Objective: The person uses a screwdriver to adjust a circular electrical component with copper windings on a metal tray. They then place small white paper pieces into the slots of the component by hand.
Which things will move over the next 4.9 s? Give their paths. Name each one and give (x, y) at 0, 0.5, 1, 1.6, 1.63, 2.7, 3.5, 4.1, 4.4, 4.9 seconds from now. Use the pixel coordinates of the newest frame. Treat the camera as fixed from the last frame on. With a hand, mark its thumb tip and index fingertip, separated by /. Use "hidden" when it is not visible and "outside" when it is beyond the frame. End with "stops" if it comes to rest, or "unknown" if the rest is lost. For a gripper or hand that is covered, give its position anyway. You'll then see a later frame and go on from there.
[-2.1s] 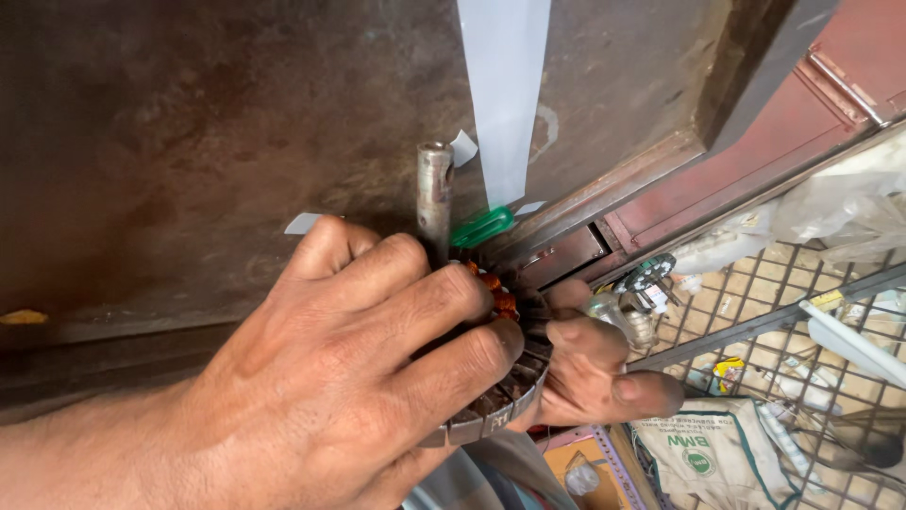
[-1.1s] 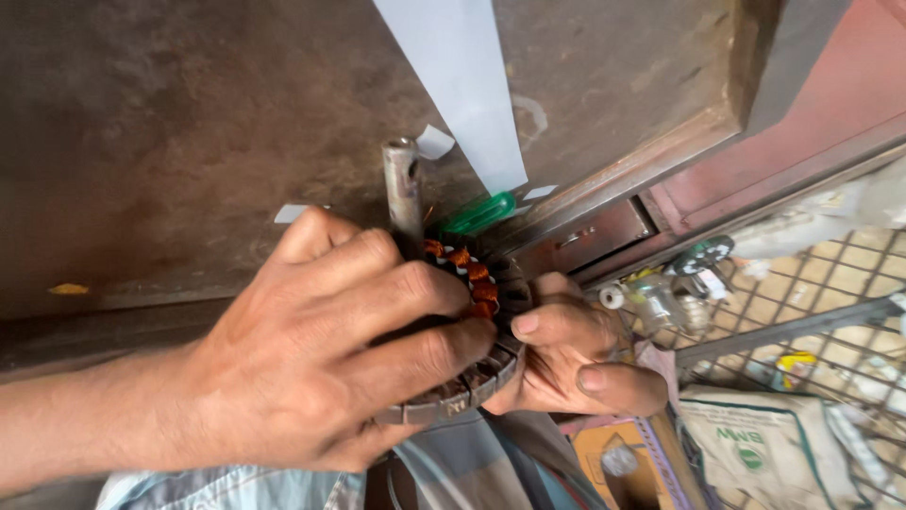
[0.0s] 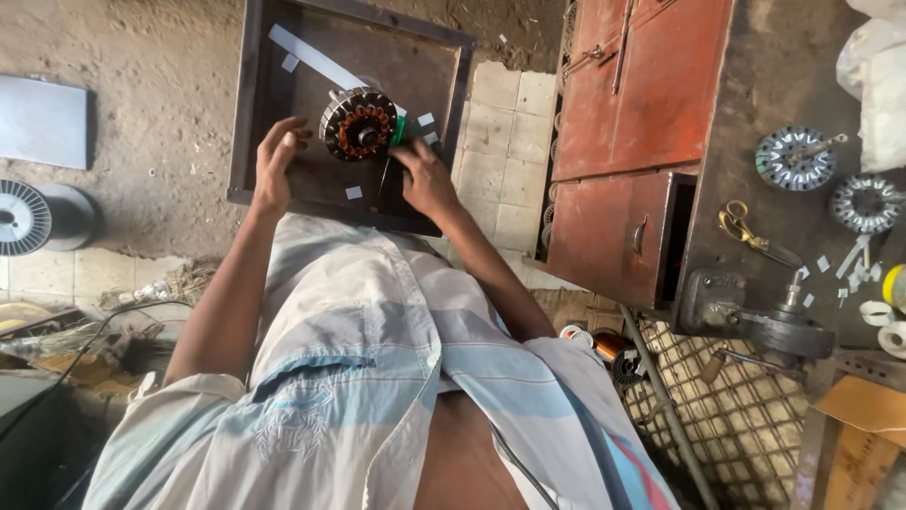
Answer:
round motor stator with copper windings and shaft: (360, 125) (358, 121) (355, 148) (367, 153) (367, 154) (374, 151) (367, 140) stops
green-handled screwdriver: (394, 144) hidden hidden hidden hidden hidden hidden hidden (380, 148) (364, 164)
left hand: (293, 133)/(306, 115) (371, 114)/(352, 100) (369, 144)/(355, 122) (375, 143)/(360, 127) (375, 141)/(359, 126) (376, 142)/(359, 125) (368, 130)/(358, 113) (361, 129)/(351, 109) (358, 129)/(341, 114) (354, 137)/(343, 121)
right hand: (404, 168)/(393, 149) (416, 141)/(413, 136) (383, 162)/(380, 139) (390, 156)/(382, 144) (389, 158)/(382, 146) (393, 148)/(386, 138) (386, 154)/(380, 144) (379, 144)/(371, 122) (376, 151)/(371, 143) (365, 165)/(363, 159)

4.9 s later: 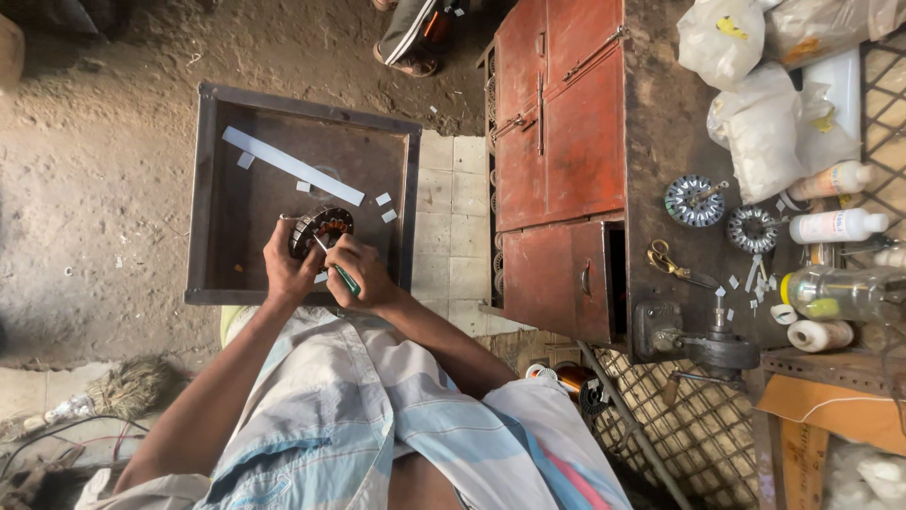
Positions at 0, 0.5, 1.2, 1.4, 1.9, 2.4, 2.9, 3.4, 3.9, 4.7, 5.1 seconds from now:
green-handled screwdriver: (337, 268) (367, 242) (377, 245) (380, 245) (364, 266) (369, 249) (352, 273) (347, 259) (386, 234) (368, 259) (360, 264)
left hand: (320, 240)/(307, 226) (331, 230)/(314, 217) (337, 236)/(317, 229) (344, 234)/(323, 227) (339, 239)/(324, 224) (337, 237)/(315, 228) (335, 243)/(320, 223) (328, 231)/(319, 212) (341, 233)/(325, 214) (341, 242)/(322, 228) (340, 243)/(322, 229)
right hand: (337, 267)/(334, 263) (373, 246)/(373, 246) (384, 248)/(382, 246) (385, 247)/(384, 246) (360, 272)/(358, 272) (368, 255)/(370, 257) (349, 270)/(349, 269) (347, 254)/(344, 253) (397, 236)/(398, 234) (372, 263)/(373, 267) (362, 267)/(360, 272)

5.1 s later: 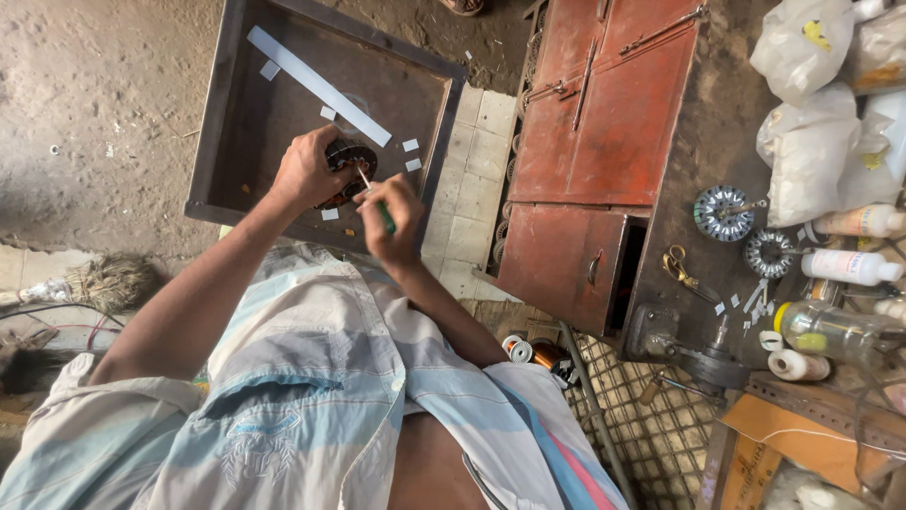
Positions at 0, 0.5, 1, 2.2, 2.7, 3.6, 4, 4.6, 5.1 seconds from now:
green-handled screwdriver: (375, 195) (373, 187) (390, 176) (388, 175) (398, 176) (392, 175) (370, 199) (400, 185) (392, 182)
right hand: (377, 199)/(374, 204) (370, 188)/(371, 193) (394, 175)/(393, 175) (401, 173)/(402, 172) (405, 182)/(404, 182) (396, 182)/(397, 182) (368, 192)/(368, 197) (408, 188)/(406, 190) (396, 188)/(395, 189)

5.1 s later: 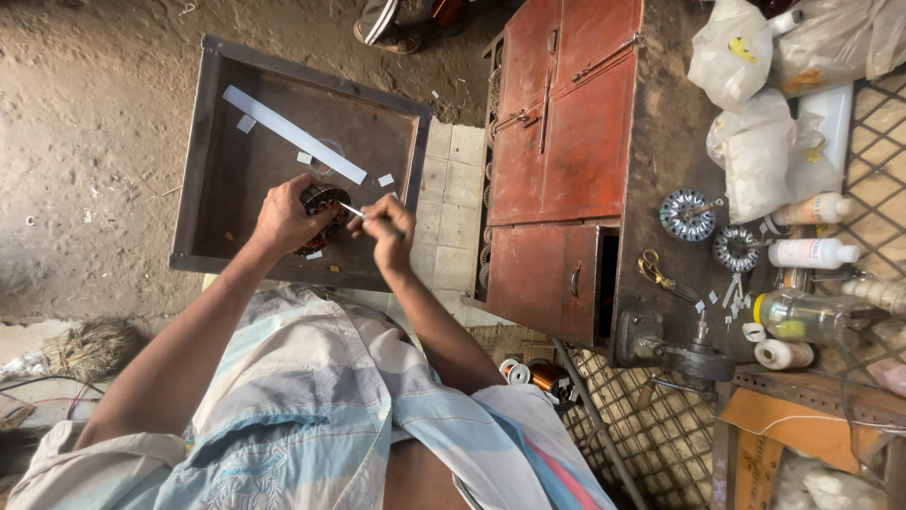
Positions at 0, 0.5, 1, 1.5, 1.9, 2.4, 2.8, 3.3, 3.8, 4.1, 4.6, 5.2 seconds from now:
round motor stator with copper windings and shaft: (323, 215) (327, 210) (319, 211) (319, 213) (319, 216) (310, 222) (315, 223) (318, 223) (303, 222) (304, 226) (305, 230) (308, 233)
green-handled screwdriver: (367, 218) (368, 205) (351, 213) (351, 222) (377, 228) (361, 235) (362, 236) (346, 237) (328, 236) (357, 233) stops
left hand: (332, 212)/(321, 191) (334, 206)/(322, 183) (326, 209)/(317, 184) (325, 214)/(317, 194) (329, 214)/(316, 195) (321, 222)/(303, 210) (324, 223)/(309, 207) (325, 225)/(308, 207) (310, 223)/(297, 203) (313, 228)/(300, 208) (314, 233)/(300, 217) (315, 237)/(303, 219)
right hand: (370, 224)/(370, 225) (362, 206)/(362, 210) (351, 213)/(351, 213) (350, 227)/(352, 229) (378, 231)/(379, 233) (368, 240)/(368, 240) (368, 240)/(368, 241) (352, 245)/(351, 245) (337, 244)/(338, 245) (366, 239)/(367, 239) stops

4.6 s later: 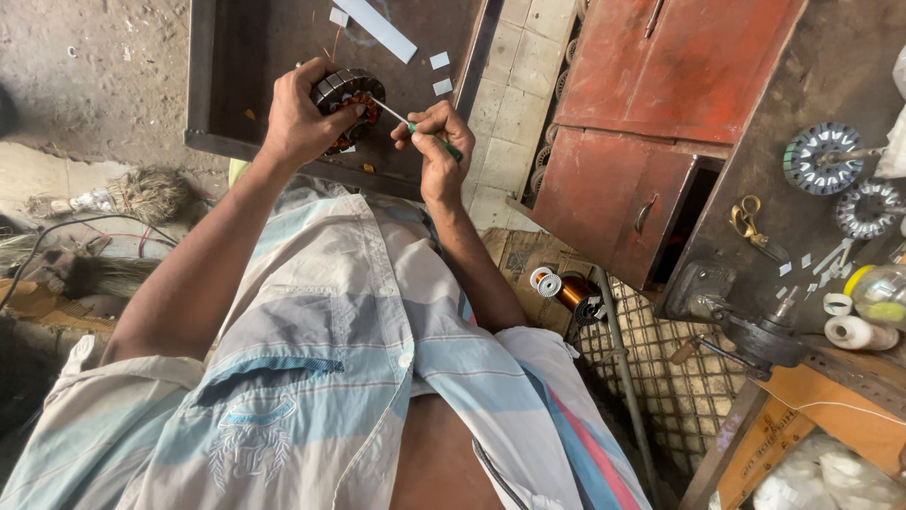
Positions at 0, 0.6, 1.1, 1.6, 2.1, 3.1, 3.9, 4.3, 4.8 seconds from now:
green-handled screwdriver: (412, 127) (411, 125) (391, 106) (409, 123) (414, 130) (398, 104) (422, 129) (411, 134) (412, 137)
right hand: (420, 133)/(420, 133) (424, 127)/(426, 126) (399, 112)/(399, 113) (418, 128)/(418, 129) (422, 135)/(423, 137) (404, 113)/(407, 112) (430, 136)/(432, 136) (418, 140)/(419, 138) (420, 144)/(421, 142)

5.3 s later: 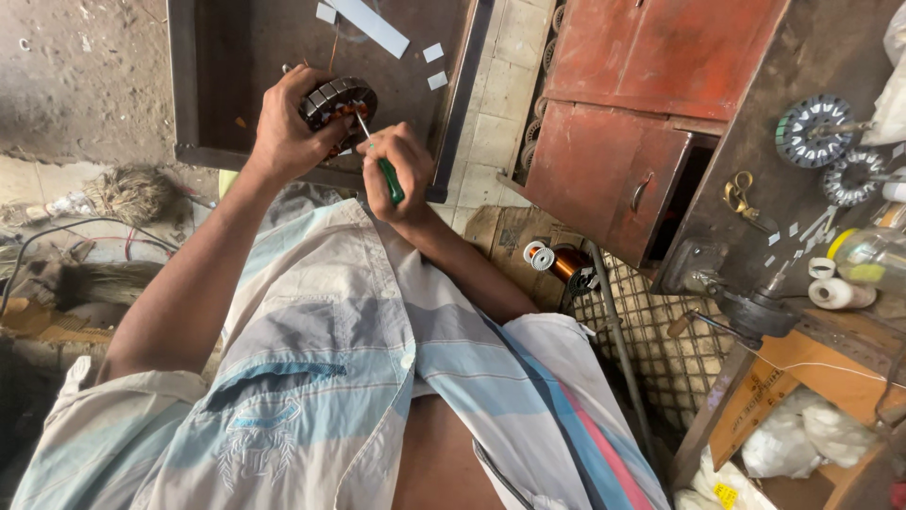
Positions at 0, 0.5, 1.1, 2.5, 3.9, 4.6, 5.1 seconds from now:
round motor stator with copper windings and shaft: (338, 112) (337, 109) (325, 128) (340, 129) (331, 123) (319, 108) (334, 134)
green-handled screwdriver: (377, 150) (392, 123) (387, 120) (429, 83) (381, 157) (386, 60) (386, 60)
left hand: (345, 124)/(334, 89) (342, 122)/(326, 87) (335, 144)/(312, 106) (352, 149)/(338, 104) (336, 134)/(319, 106) (290, 49)/(326, 54) (275, 87)/(279, 72)
right hand: (377, 157)/(378, 157) (397, 135)/(399, 132) (414, 128)/(420, 129) (441, 69)/(435, 71) (374, 159)/(376, 163) (309, 162)/(358, 61) (291, 175)/(381, 72)

